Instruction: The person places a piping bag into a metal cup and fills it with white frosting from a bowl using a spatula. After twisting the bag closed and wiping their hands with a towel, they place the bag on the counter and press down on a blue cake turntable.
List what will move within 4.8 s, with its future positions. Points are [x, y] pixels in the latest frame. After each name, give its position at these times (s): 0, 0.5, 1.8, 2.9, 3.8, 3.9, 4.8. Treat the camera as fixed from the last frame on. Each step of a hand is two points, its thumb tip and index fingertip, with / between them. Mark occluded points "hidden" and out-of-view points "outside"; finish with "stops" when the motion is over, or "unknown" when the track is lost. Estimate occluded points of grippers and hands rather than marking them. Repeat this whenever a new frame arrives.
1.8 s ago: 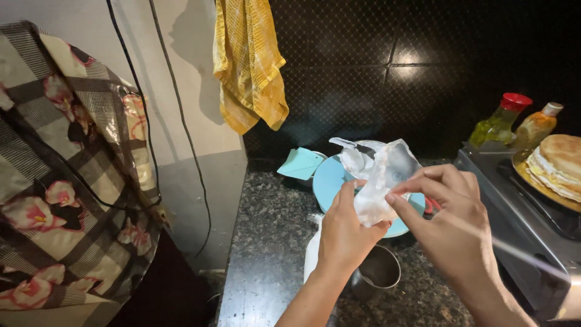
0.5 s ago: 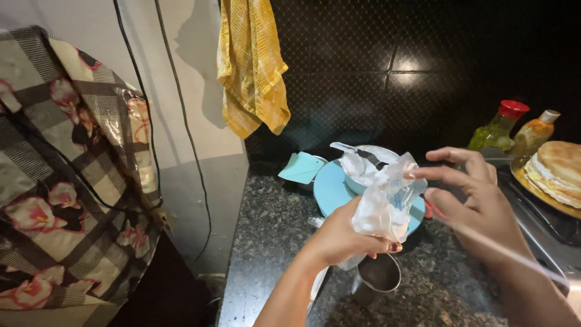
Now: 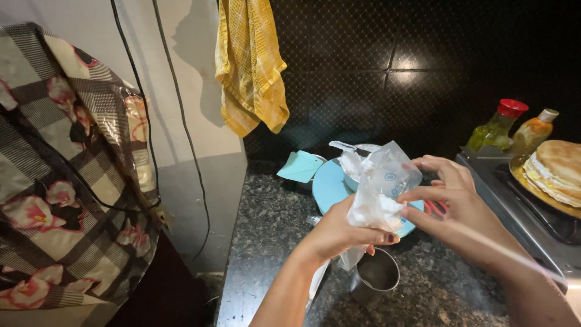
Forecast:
clear piping bag of white frosting with blue print: [372, 211] [371, 209] [369, 208] [368, 196] [367, 203] [366, 205] [373, 218]
left hand: [388, 238]/[388, 203] [381, 232]/[387, 205] [383, 226]/[382, 192] [379, 216]/[357, 184] [375, 218]/[378, 200] [369, 213]/[383, 204] [381, 238]/[382, 199]
right hand: [404, 217]/[401, 206] [407, 218]/[404, 201] [388, 207]/[388, 190] [395, 205]/[402, 194] [398, 219]/[415, 216] [418, 193]/[422, 193] [410, 211]/[401, 206]

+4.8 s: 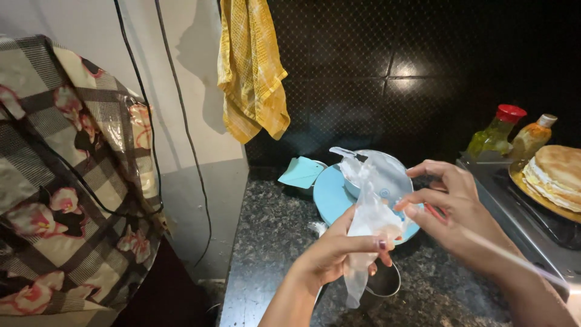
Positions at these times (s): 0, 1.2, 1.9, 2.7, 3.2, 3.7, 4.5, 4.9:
clear piping bag of white frosting with blue print: [372, 223] [396, 220] [385, 222] [400, 218] [408, 209] [412, 203] [410, 208] [410, 208]
left hand: [380, 242]/[382, 204] [380, 208]/[379, 178] [384, 196]/[386, 188] [407, 189]/[398, 178] [408, 191]/[402, 177] [389, 192]/[383, 174] [381, 192]/[374, 183] [374, 189]/[369, 181]
right hand: [409, 216]/[400, 211] [406, 193]/[406, 187] [403, 207]/[404, 190] [408, 193]/[415, 142] [390, 202]/[393, 167] [387, 203]/[413, 158] [394, 207]/[406, 168] [392, 206]/[405, 168]

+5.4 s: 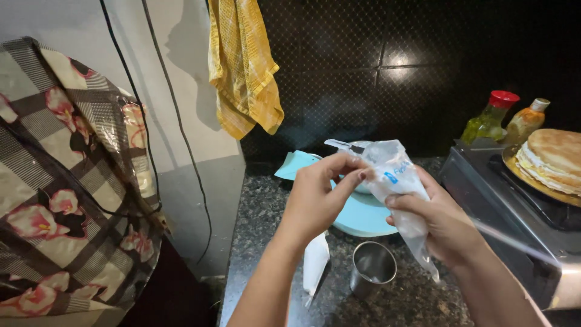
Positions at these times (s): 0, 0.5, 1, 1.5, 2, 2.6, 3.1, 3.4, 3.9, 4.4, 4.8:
clear piping bag of white frosting with blue print: [404, 200] [402, 199] [393, 204] [390, 234] [385, 234] [389, 209] [385, 197] [390, 199] [390, 202] stops
left hand: [363, 173]/[363, 166] [367, 175]/[362, 174] [389, 193]/[392, 182] [399, 191]/[403, 184] [405, 191]/[410, 186] [375, 186]/[353, 154] [400, 221]/[389, 200] [398, 224]/[383, 197] [401, 227]/[389, 196] [396, 225]/[376, 182] [393, 226]/[375, 186]
right hand: [393, 202]/[390, 168] [392, 202]/[380, 172] [387, 217]/[379, 161] [382, 211]/[376, 182] [385, 207]/[378, 182] [394, 177]/[395, 167] [397, 174]/[391, 154] [404, 163]/[406, 177] [410, 158]/[421, 179] [426, 145]/[418, 182] [417, 145]/[418, 183]

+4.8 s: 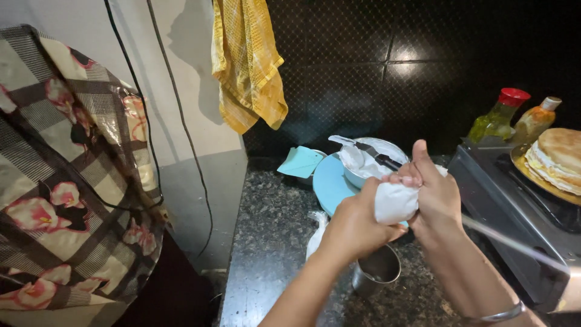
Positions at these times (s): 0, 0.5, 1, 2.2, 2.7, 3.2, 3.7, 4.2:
clear piping bag of white frosting with blue print: [393, 204] [395, 208] [391, 216] [389, 205] [389, 210] [388, 216] [387, 213] [368, 210]
left hand: [396, 225]/[379, 184] [395, 220]/[384, 192] [398, 245]/[401, 229] [391, 222]/[376, 192] [402, 232]/[385, 193] [403, 247]/[398, 236] [402, 246]/[396, 233] [387, 238]/[383, 220]
right hand: [424, 143]/[424, 181] [423, 146]/[425, 184] [419, 146]/[418, 185] [406, 147]/[413, 179] [404, 150]/[412, 185] [413, 146]/[416, 188] [410, 141]/[416, 184] [384, 161]/[361, 160]

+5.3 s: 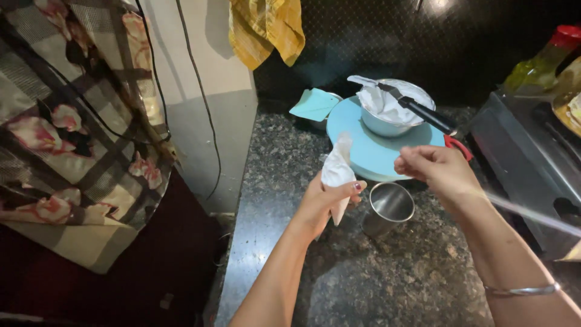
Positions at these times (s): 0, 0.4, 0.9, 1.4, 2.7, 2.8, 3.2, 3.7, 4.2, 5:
clear piping bag of white frosting with blue print: [338, 180] [332, 189] [334, 183] [370, 136] [449, 49] [447, 49] [437, 54] [433, 55] [453, 74] [414, 141]
white filled piping bag with twisted top: [336, 165] [336, 165] [336, 165] [336, 165] [336, 165] [336, 165] [336, 165] [336, 165] [336, 165] [356, 203]
metal cup: [388, 209] [382, 213] [382, 203] [419, 149] [453, 70] [450, 72] [439, 87] [475, 97] stops
left hand: [356, 186]/[353, 171] [353, 189]/[343, 179] [355, 193]/[333, 182] [388, 147]/[376, 137] [449, 58]/[429, 60] [449, 57]/[430, 60] [439, 61]/[423, 66] [435, 63]/[414, 67] [456, 84]/[437, 70] [345, 158]/[339, 160]
right hand: [407, 149]/[399, 159] [361, 191]/[372, 178] [388, 216]/[381, 177] [413, 165]/[417, 116] [429, 87]/[451, 63] [426, 88]/[448, 66] [420, 102]/[440, 79] [427, 75]/[438, 69] [443, 57]/[423, 70] [383, 93]/[388, 113]

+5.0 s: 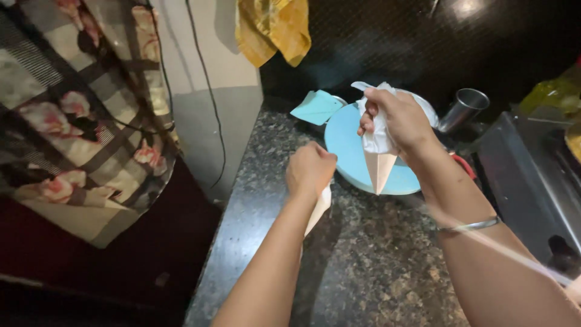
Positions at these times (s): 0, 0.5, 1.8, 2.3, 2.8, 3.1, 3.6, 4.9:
clear piping bag of white frosting with blue print: [379, 144] [349, 156] [319, 200] [320, 206] [336, 186] stops
white filled piping bag with twisted top: [320, 203] [328, 189] [306, 177] [306, 172] [301, 178] stops
metal bowl of white frosting: [413, 111] [413, 111] [413, 111] [413, 111] [413, 111] [413, 111] [411, 112] [342, 104]
black-handled icing spatula: [361, 86] [361, 86] [361, 86] [361, 86] [361, 86] [418, 110] [422, 111] [430, 134]
left hand: [329, 156]/[323, 157] [345, 205]/[321, 175] [319, 182]/[303, 172] [317, 172]/[297, 163] [336, 155]/[323, 141] [365, 132]/[350, 125] [387, 124]/[381, 142] [322, 123]/[323, 134]
right hand: [370, 89]/[374, 112] [348, 107]/[350, 130] [315, 232]/[302, 223] [314, 236]/[308, 202] [384, 139]/[403, 112] [413, 131]/[435, 114] [428, 129]/[439, 121] [409, 173]/[423, 169]

